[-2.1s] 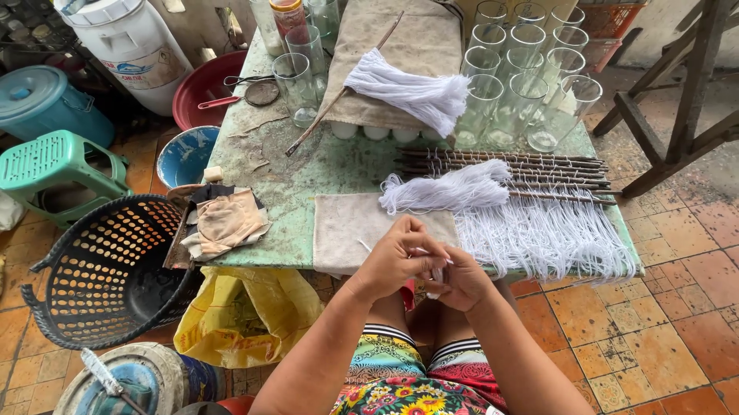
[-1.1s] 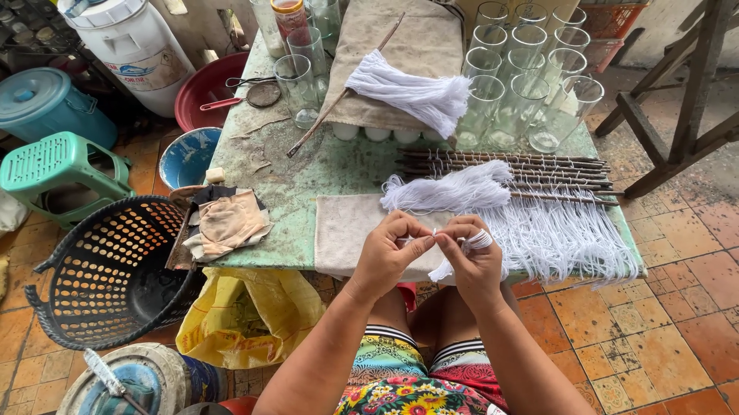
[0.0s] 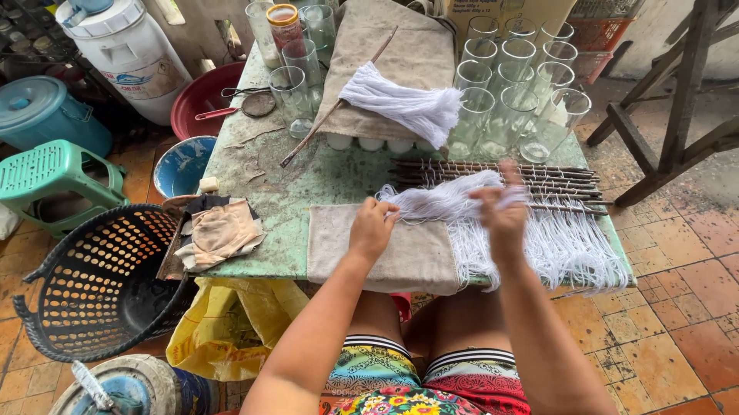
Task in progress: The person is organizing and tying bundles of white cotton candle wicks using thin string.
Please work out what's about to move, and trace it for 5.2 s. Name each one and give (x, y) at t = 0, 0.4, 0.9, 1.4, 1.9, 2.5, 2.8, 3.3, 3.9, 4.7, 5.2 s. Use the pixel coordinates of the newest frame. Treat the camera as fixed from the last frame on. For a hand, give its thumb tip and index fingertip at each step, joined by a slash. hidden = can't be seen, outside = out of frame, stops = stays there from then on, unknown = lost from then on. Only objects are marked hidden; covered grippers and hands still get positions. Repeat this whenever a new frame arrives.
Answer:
small bunch of knotted white wicks: (512, 198) (443, 221) (422, 242) (465, 282) (461, 277) (459, 273) (477, 265) (470, 253) (427, 287) (460, 258) (446, 263)
single white wick: hidden (354, 187) (332, 222) (400, 240) (390, 241) (396, 249) (406, 237) (415, 241) (363, 265) hidden hidden
left hand: (399, 218)/(399, 214) (338, 188)/(338, 187) (400, 245)/(403, 237) (350, 233)/(352, 229) (375, 272)/(369, 270) (348, 245)/(342, 245) (350, 243)/(342, 243) (405, 236)/(411, 240) (435, 263)/(434, 257) (429, 253)/(429, 249) (432, 252)/(432, 249)
right hand: (491, 189)/(518, 159) (438, 203)/(444, 189) (393, 257)/(396, 222) (471, 252)/(470, 254) (481, 249)/(480, 246) (467, 244)/(466, 234) (488, 235)/(506, 213) (425, 250)/(450, 216) (427, 258)/(419, 263) (434, 247)/(435, 243) (464, 243)/(458, 254)

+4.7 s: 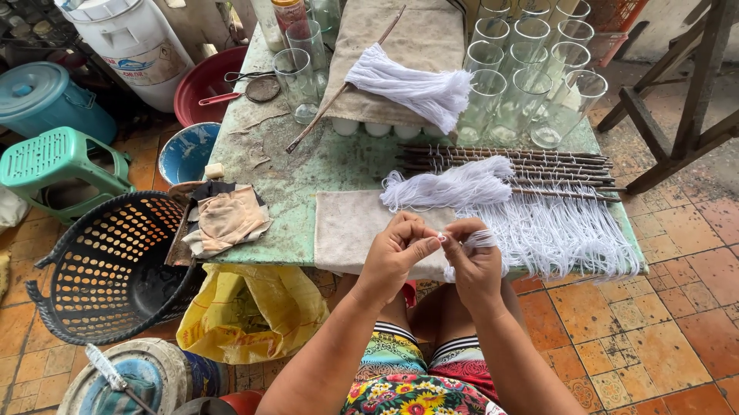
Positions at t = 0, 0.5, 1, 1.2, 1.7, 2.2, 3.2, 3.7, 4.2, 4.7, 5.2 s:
small bunch of knotted white wicks: (471, 246) (458, 251) (467, 260) (519, 234) (445, 213) (438, 227) (484, 264) (490, 257) (465, 245) (437, 273) (454, 248)
single white wick: hidden hidden hidden hidden (387, 173) (389, 211) (411, 227) (417, 221) (378, 233) (371, 240) hidden
left hand: (440, 240)/(440, 236) (443, 240)/(443, 236) (447, 254)/(446, 247) (415, 226)/(413, 223) (372, 174)/(372, 176) (365, 192)/(363, 195) (374, 249)/(368, 248) (369, 218)/(362, 219) (436, 231)/(445, 219) (443, 247)/(444, 242) (432, 237)/(432, 231)
right hand: (444, 235)/(446, 230) (476, 230)/(470, 242) (510, 227)/(497, 221) (563, 187)/(581, 158) (448, 192)/(459, 177) (411, 227)/(410, 213) (497, 232)/(494, 230) (507, 224)/(505, 224) (431, 241)/(430, 239) (436, 242)/(424, 243) (443, 236)/(440, 237)

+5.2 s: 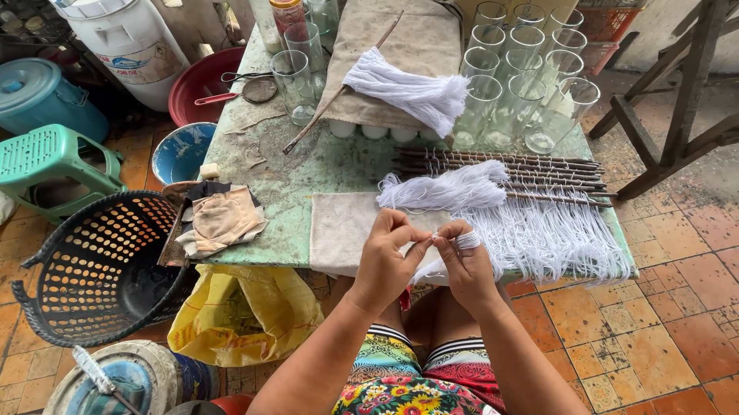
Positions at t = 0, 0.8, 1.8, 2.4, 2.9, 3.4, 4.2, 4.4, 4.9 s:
small bunch of knotted white wicks: (453, 250) (448, 255) (466, 214) (464, 213) (434, 253) (452, 259) (460, 269) (459, 269) (481, 258)
single white wick: hidden hidden hidden (298, 174) (392, 228) (412, 228) (399, 241) (399, 241) (410, 231)
left hand: (432, 239)/(431, 233) (437, 237)/(437, 235) (422, 199)/(414, 197) (239, 149)/(243, 161) (375, 216)/(375, 217) (371, 228)/(374, 235) (357, 235)/(351, 235) (362, 246)/(357, 245) (359, 233)/(351, 236)
right hand: (441, 238)/(439, 239) (465, 230)/(461, 239) (465, 191)/(475, 180) (450, 198)/(455, 181) (411, 251)/(409, 249) (468, 233)/(461, 235) (482, 249)/(476, 249) (480, 249)/(475, 248) (508, 228)/(510, 229)

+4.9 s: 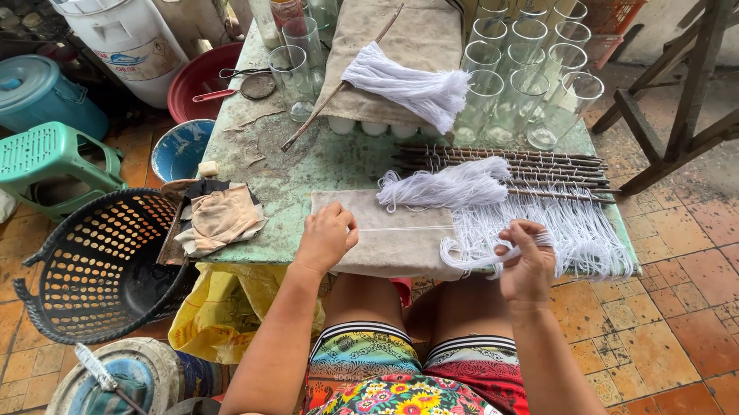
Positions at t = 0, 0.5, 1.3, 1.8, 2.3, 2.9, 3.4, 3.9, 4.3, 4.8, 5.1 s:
small bunch of knotted white wicks: (483, 256) (467, 243) (451, 248) (452, 252) (437, 259) (533, 185) (441, 197) (452, 205) (445, 257) (435, 247) (438, 259)
single white wick: (410, 228) (366, 241) hidden hidden hidden hidden hidden hidden hidden hidden hidden
single white wick: hidden hidden hidden hidden hidden hidden hidden (252, 213) (393, 240) (404, 240) (405, 234)
left hand: (358, 230)/(351, 233) (433, 237)/(434, 233) (426, 233)/(426, 226) (428, 239)/(427, 233) (428, 235)/(428, 228) (387, 215)/(384, 214) (383, 202)/(380, 200) (342, 192)/(342, 192) (401, 237)/(405, 233) (414, 240)/(415, 222) (394, 235)/(400, 226)
right hand: (510, 225)/(512, 226) (437, 235)/(438, 231) (435, 231)/(433, 231) (434, 233)/(435, 230) (463, 231)/(458, 249) (519, 173)/(533, 144) (435, 184)/(438, 164) (421, 206)/(428, 183) (429, 249)/(426, 246) (404, 243)/(405, 235) (431, 234)/(428, 235)

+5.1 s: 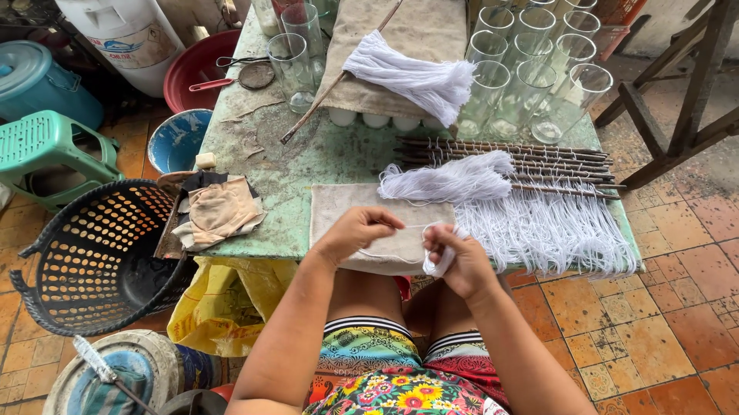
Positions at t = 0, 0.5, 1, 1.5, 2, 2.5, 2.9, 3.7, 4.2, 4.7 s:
small bunch of knotted white wicks: (440, 256) (463, 255) (459, 255) (484, 245) (464, 246) (427, 275) (448, 249) (421, 268) (505, 220) (458, 214)
single white wick: (406, 231) (398, 229) (393, 230) (409, 219) (357, 234) (413, 264) (423, 250) hidden hidden hidden
left hand: (396, 232)/(402, 223) (351, 238)/(352, 234) (346, 220)/(341, 222) (346, 219)/(339, 220) (430, 240)/(431, 233) (431, 237)/(429, 230) (428, 236)/(429, 232) (430, 241)/(430, 236) (415, 207)/(414, 207) (259, 146)/(261, 147)
right hand: (433, 230)/(430, 231) (487, 231)/(479, 230) (467, 233)/(462, 234) (502, 220)/(503, 223) (426, 240)/(426, 236) (426, 239)/(426, 239) (435, 228)/(434, 226) (428, 281)/(426, 281) (509, 185)/(522, 159) (470, 189)/(463, 178)

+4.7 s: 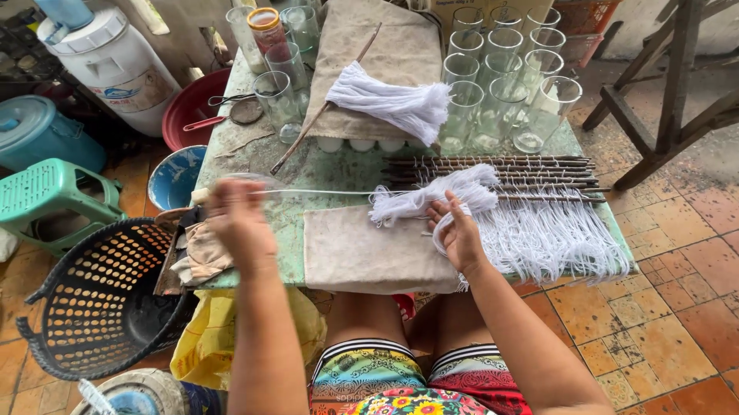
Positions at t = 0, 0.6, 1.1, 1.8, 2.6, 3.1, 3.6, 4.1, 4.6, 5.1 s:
small bunch of knotted white wicks: (447, 227) (403, 281) (412, 273) (468, 282) (468, 275) (468, 276) (464, 272) (484, 256) (444, 267) (411, 309)
single white wick: (318, 193) (379, 217) (364, 238) (399, 262) (392, 252) (392, 252) (382, 256) (390, 242) (411, 255) (401, 286)
left hand: (245, 179)/(247, 180) (382, 225)/(384, 226) (343, 226)/(343, 228) (356, 258)/(354, 258) (340, 238)/(335, 240) (341, 246)/(337, 246) (326, 258)/(319, 260) (326, 250)/(320, 250) (413, 259)/(414, 251) (420, 265)/(421, 259)
right hand: (455, 202)/(449, 192) (398, 263)/(391, 247) (396, 259)/(393, 260) (454, 256)/(450, 257) (464, 241)/(462, 244) (465, 245)/(462, 242) (456, 249)/(452, 235) (476, 233)/(490, 214) (415, 261)/(425, 235) (411, 263)/(398, 260)

